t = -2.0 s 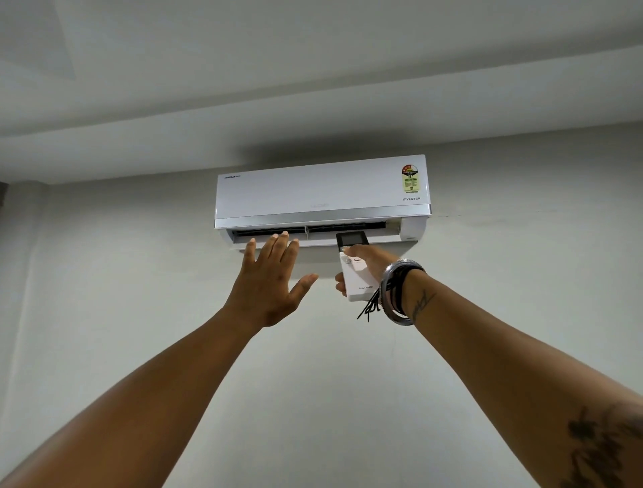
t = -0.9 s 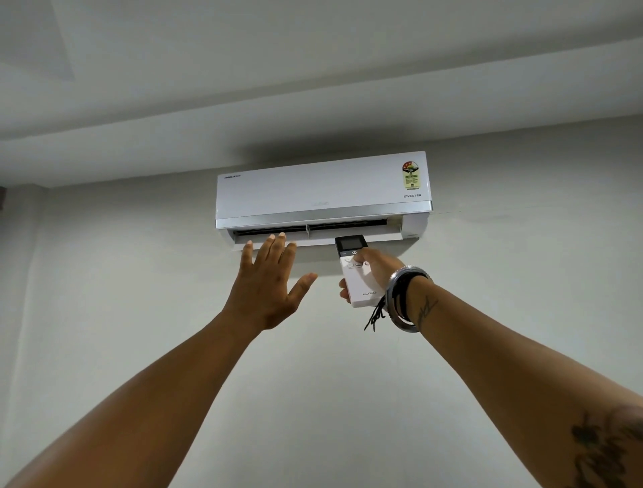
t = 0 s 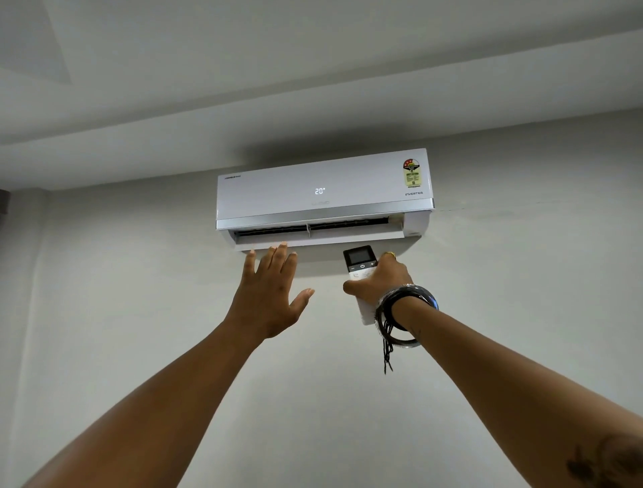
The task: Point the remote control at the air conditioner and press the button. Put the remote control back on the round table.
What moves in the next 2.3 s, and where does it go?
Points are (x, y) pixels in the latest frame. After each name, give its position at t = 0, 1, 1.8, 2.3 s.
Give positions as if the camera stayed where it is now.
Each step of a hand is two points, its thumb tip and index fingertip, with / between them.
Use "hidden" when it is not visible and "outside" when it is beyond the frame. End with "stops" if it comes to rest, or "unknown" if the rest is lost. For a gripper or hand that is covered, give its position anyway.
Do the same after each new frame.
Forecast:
white remote control with black display: (366, 284) outside hidden hidden
left hand: (309, 289)/(290, 254) outside outside outside
right hand: (347, 286)/(374, 272) outside unknown

